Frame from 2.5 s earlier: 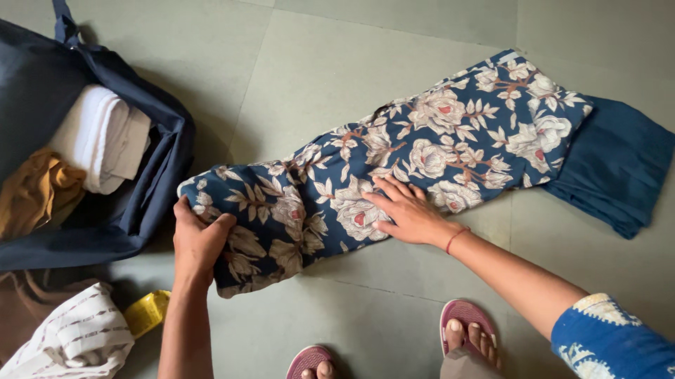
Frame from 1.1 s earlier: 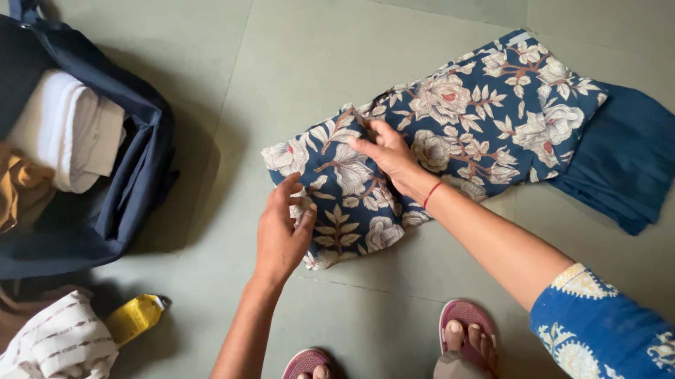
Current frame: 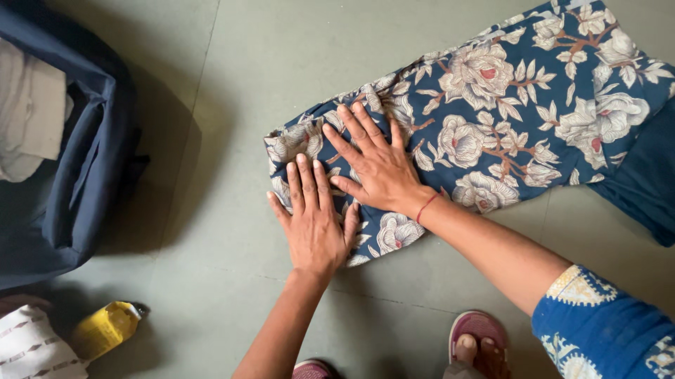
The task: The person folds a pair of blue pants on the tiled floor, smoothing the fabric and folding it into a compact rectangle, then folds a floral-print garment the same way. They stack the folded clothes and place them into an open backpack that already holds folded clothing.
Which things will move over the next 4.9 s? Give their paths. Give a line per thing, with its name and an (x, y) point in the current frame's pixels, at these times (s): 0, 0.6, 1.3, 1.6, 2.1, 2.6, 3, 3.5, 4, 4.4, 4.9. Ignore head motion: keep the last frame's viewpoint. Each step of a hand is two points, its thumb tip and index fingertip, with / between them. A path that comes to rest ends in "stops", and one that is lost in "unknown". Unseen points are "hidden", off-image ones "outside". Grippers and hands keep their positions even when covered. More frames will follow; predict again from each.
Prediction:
blue floral-print garment: (459, 132) (460, 133) (437, 125) (433, 126) (436, 126) (435, 130) (426, 143) (351, 172) (335, 178) (327, 171) (314, 176)
left hand: (355, 203)/(314, 162) (336, 170)/(304, 133) (317, 181)/(287, 142) (317, 178)/(290, 142) (318, 179)/(291, 142) (283, 182)/(243, 153) (288, 200)/(252, 183) (181, 229)/(179, 224) (175, 237)/(172, 229) (156, 238)/(152, 230) (149, 246)/(145, 238)
right hand: (333, 180)/(326, 127) (336, 181)/(326, 128) (338, 128)/(358, 73) (341, 130)/(360, 72) (321, 169)/(312, 118) (346, 147)/(348, 91) (390, 155)/(404, 102) (451, 174)/(476, 150) (475, 168)/(534, 142) (502, 141)/(511, 131) (522, 130)/(538, 125)

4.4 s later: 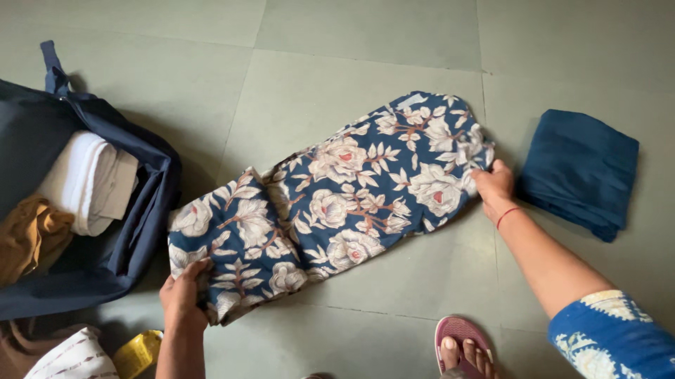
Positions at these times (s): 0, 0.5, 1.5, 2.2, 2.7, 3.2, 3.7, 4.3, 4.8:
blue floral-print garment: (332, 205) (323, 208) (321, 205) (326, 206) (323, 206) (322, 209) (321, 210) (294, 221) (292, 226)
left hand: (204, 263)/(200, 258) (197, 271)/(194, 267) (202, 273)/(202, 271) (205, 277)/(203, 274) (193, 285)/(196, 282) (194, 284)/(194, 282) (195, 290)/(198, 286) (200, 280)/(196, 277) (200, 282)/(196, 280)
right hand: (472, 173)/(478, 165) (481, 161)/(495, 157) (417, 159)/(426, 128) (389, 255)/(367, 225) (427, 181)/(417, 151) (423, 155)/(433, 126) (446, 134)/(472, 120) (398, 189)/(388, 179) (397, 206)/(385, 195)

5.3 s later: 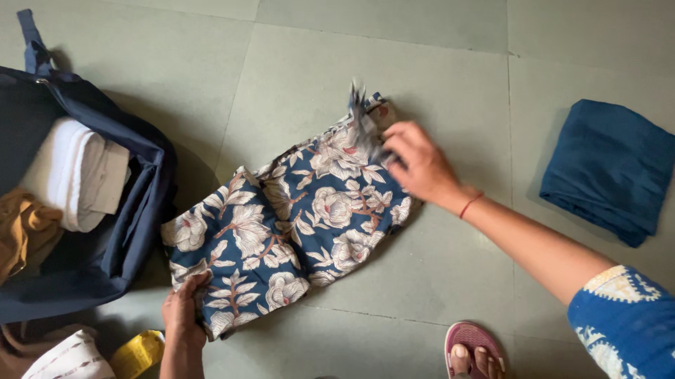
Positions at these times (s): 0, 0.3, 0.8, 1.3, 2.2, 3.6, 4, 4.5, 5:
blue floral-print garment: (295, 221) (297, 221) (297, 219) (295, 219) (273, 233) (275, 232) (275, 232) (284, 225) (285, 229)
left hand: (199, 277)/(196, 274) (200, 276)/(197, 273) (201, 277)/(197, 273) (205, 273)/(200, 271) (204, 272)/(202, 269) (296, 289)/(280, 237) (287, 287)/(278, 237) (296, 277)/(288, 232) (255, 257)/(248, 233)
right hand: (391, 161)/(392, 151) (374, 220)/(369, 206) (366, 206)/(356, 175) (402, 177)/(418, 155) (342, 251)/(310, 205) (359, 240)/(319, 225) (361, 241)/(322, 223) (373, 234)/(336, 217) (361, 237)/(324, 216)

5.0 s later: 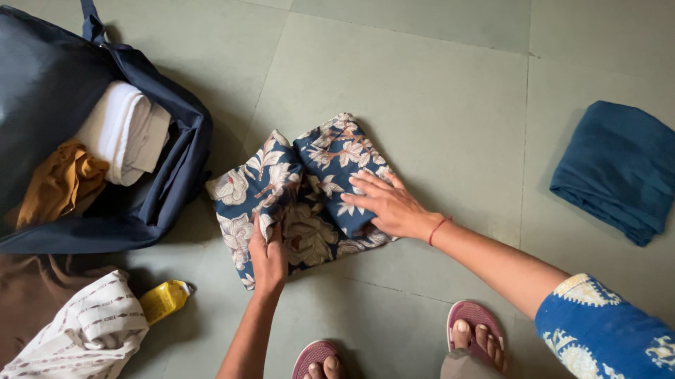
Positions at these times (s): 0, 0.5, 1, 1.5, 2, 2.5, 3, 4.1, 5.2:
blue floral-print garment: (304, 202) (301, 201) (300, 202) (303, 195) (304, 197) (305, 198) (312, 205) (318, 199) (329, 198)
left hand: (275, 225)/(269, 202) (273, 224)/(266, 204) (278, 229)/(273, 203) (276, 226)/(269, 204) (286, 241)/(284, 200) (251, 234)/(236, 210) (307, 250)/(303, 213) (287, 219)/(270, 167) (276, 273)/(276, 227)
right hand: (376, 217)/(342, 193) (347, 251)/(333, 206) (335, 230)/(319, 191) (320, 217)/(304, 174) (330, 209)/(321, 176) (371, 192)/(390, 141) (390, 187)/(392, 164) (396, 192)/(396, 169) (401, 195)/(405, 169)

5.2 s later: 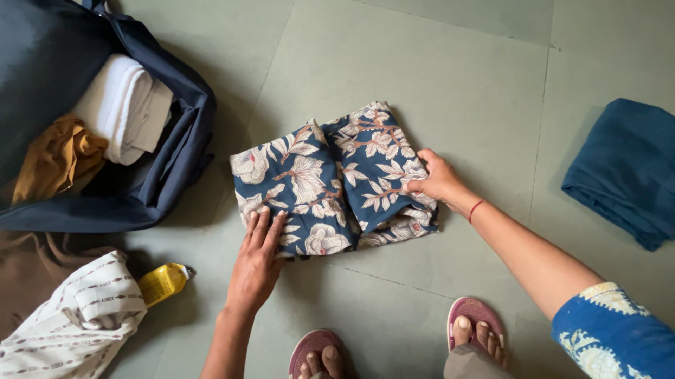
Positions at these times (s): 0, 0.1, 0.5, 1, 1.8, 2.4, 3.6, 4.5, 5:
left hand: (278, 261)/(280, 214) (276, 258)/(279, 213) (286, 251)/(297, 203) (281, 235)/(291, 200) (292, 257)/(297, 204) (313, 181)/(310, 114) (297, 183)/(319, 119) (323, 157)/(307, 128) (296, 175)/(286, 149)

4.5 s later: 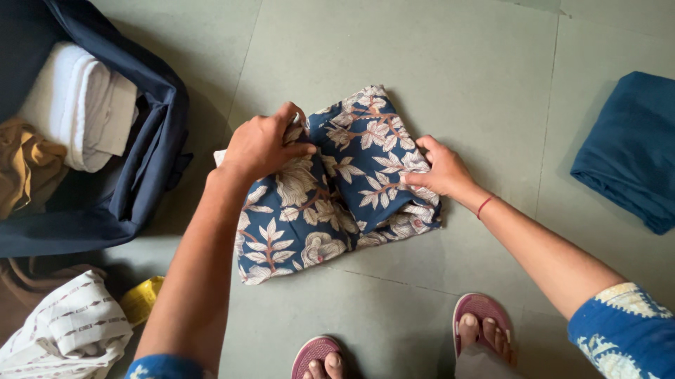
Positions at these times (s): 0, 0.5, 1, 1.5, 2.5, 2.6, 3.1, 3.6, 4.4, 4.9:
blue floral-print garment: (329, 189) (328, 189) (327, 189) (326, 179) (287, 179) (293, 179) (293, 183) (298, 188) (301, 183) (310, 189)
left hand: (313, 153)/(294, 121) (285, 172)/(273, 144) (286, 169)/(253, 141) (324, 185)/(301, 143) (250, 215)/(247, 202) (251, 214)/(251, 202) (256, 166)/(236, 159) (266, 202)/(251, 196) (275, 166)/(225, 163) (280, 166)/(265, 166)
right hand: (405, 180)/(416, 148) (405, 179)/(414, 148) (404, 179)/(414, 148) (406, 177)/(416, 148) (281, 246)/(253, 189) (281, 257)/(251, 215) (315, 192)/(310, 154) (299, 236)/(281, 192) (309, 248)/(283, 215) (319, 249)/(300, 213)

